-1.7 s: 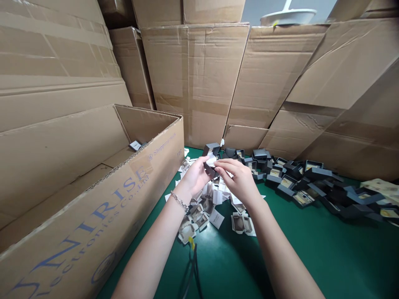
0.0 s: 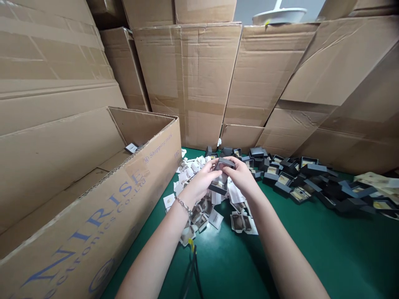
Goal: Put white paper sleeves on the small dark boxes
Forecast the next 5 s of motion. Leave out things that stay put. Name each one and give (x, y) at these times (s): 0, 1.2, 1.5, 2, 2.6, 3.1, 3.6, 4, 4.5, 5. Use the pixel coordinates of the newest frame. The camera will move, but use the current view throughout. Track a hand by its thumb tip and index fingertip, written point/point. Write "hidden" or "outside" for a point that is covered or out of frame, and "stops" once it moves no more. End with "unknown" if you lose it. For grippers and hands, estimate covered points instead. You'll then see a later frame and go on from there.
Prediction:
small dark hinged box: (222, 175) (202, 163) (202, 162) (206, 159) (212, 163) (212, 162) (218, 165) (219, 164) (219, 169) (218, 169)
white folded paper tray insert: (200, 221) (200, 220) (200, 215) (231, 161) (236, 162) (238, 159) (228, 168) (225, 171) stops
white square paper insert: hidden (197, 154) (197, 154) (201, 152) (208, 154) (206, 154) hidden hidden hidden hidden
left hand: (222, 171)/(222, 159) (201, 159)/(202, 157) (199, 158)/(199, 158) (196, 150)/(200, 150) (200, 154)/(209, 150) (199, 153)/(207, 151) (214, 161)/(209, 150) (216, 164)/(211, 151) (215, 161)/(221, 161) (214, 160)/(221, 158)
right hand: (220, 166)/(218, 162) (198, 221)/(201, 209) (206, 217)/(206, 214) (230, 170)/(226, 162) (239, 148)/(230, 154) (241, 147)/(236, 152) (224, 171)/(226, 163) (220, 174)/(218, 167) (223, 173)/(216, 161) (225, 174)/(222, 163)

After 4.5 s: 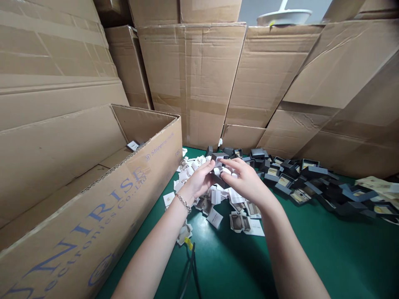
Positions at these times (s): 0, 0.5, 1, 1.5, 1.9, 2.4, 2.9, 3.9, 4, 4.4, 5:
left hand: (216, 160)/(222, 161) (215, 160)/(222, 157) (218, 161)/(222, 157) (218, 163)/(221, 157) (220, 165)/(220, 156) stops
right hand: (223, 173)/(217, 161) (225, 174)/(223, 162) (225, 174)/(218, 159) (227, 175)/(221, 160) (225, 176)/(221, 169) (222, 172)/(220, 167) (219, 175)/(220, 159) (218, 175)/(220, 163) (218, 175)/(219, 163) (218, 175)/(219, 165) (217, 174)/(218, 170)

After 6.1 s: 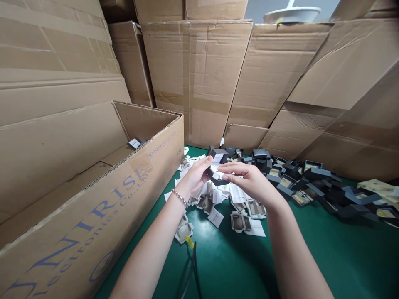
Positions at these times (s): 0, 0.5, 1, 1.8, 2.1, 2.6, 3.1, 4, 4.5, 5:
small dark hinged box: (217, 165) (212, 161) (216, 162) (211, 155) (213, 155) (209, 157) (213, 162) (221, 153) (221, 150) (220, 150)
white folded paper tray insert: (218, 174) (214, 165) (217, 167) (213, 162) (215, 162) (210, 163) (212, 166) (221, 159) stops
white square paper insert: (218, 158) (212, 152) hidden hidden hidden (207, 150) (213, 153) (221, 147) stops
left hand: (213, 156)/(212, 164) (208, 152)/(212, 157) (215, 156)/(219, 151) (209, 152)/(212, 150) unknown
right hand: (221, 176)/(216, 171) (218, 170)/(216, 163) (221, 169)/(218, 164) (215, 166)/(215, 159) (216, 165)/(218, 155) (217, 163)/(212, 158) (216, 166)/(216, 167) (222, 164)/(223, 161) (220, 164)/(221, 160) (220, 164)/(219, 160)

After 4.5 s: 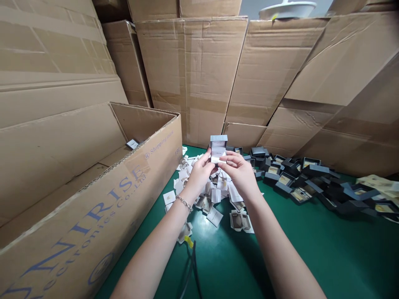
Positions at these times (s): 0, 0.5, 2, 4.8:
small dark hinged box: (218, 149) (217, 149) (219, 157) (140, 143)
white folded paper tray insert: (218, 159) (217, 159) (217, 169) hidden
white square paper insert: (218, 145) (217, 145) (218, 155) hidden
left hand: (215, 163)/(214, 147) (210, 162)/(210, 149) (218, 162)/(218, 169) (200, 190)/(204, 180)
right hand: (217, 163)/(218, 159) (217, 163)/(216, 159) (218, 163)/(219, 158) (307, 198)/(310, 193)

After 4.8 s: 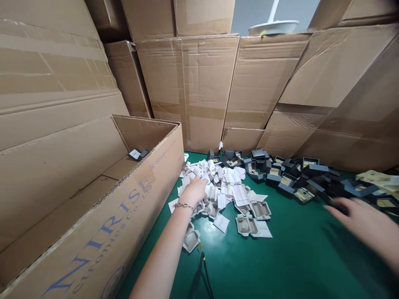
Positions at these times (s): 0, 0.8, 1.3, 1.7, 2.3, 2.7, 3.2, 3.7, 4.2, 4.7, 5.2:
small dark hinged box: (339, 204) (230, 163) (207, 161) (204, 161) (217, 165) (221, 169) (225, 172) (221, 166) (232, 171) (233, 175) (227, 173)
white paper sleeve strip: hidden hidden hidden (217, 180) (228, 161) (222, 169) (222, 169) (221, 169) (229, 174) (229, 177) (226, 170)
left hand: (205, 196)/(208, 185) (218, 166)/(218, 161) (208, 163)/(200, 152) (207, 163)/(200, 152) (223, 176)/(211, 154) (227, 187)/(215, 157) (230, 191)/(223, 160) (228, 178)/(215, 157) (237, 191)/(223, 159) (237, 195)/(228, 160) (224, 173)/(225, 161)
right hand: (311, 198)/(312, 192) (241, 176)/(237, 174) (225, 187)/(215, 187) (222, 181)/(214, 181) (232, 166)/(229, 162) (223, 175)/(217, 176) (223, 180)/(216, 182) (234, 166)/(230, 165) (224, 170)/(222, 165) (227, 169)/(226, 164) (224, 169)/(221, 161)

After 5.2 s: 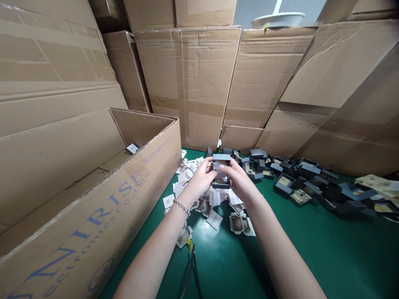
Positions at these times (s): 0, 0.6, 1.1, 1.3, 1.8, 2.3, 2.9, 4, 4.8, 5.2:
small dark hinged box: (221, 170) (192, 158) (186, 158) (188, 160) (201, 163) (208, 165) (208, 164) (218, 170) (219, 176) (198, 163)
white paper sleeve strip: (221, 168) (192, 156) (186, 157) (188, 158) (200, 159) hidden hidden hidden hidden hidden
white square paper insert: (214, 220) (214, 220) (218, 201) (219, 193) (222, 171) (216, 168) (211, 169) (219, 170) (219, 171) (195, 156)
left hand: (219, 171)/(220, 159) (201, 157)/(196, 153) (193, 158)/(189, 154) (196, 159)/(192, 155) (204, 158)/(199, 154) (212, 159)/(207, 157) (211, 159)/(206, 155) (214, 160)/(214, 159) (225, 183)/(226, 174) (204, 161)/(201, 156)
right hand: (219, 166)/(216, 158) (219, 184)/(221, 189) (213, 218)/(208, 212) (216, 219)/(210, 212) (225, 168)/(225, 168) (220, 165)/(221, 161) (215, 167)/(214, 169) (223, 168)/(222, 167) (225, 173)/(216, 168) (219, 170)/(218, 174)

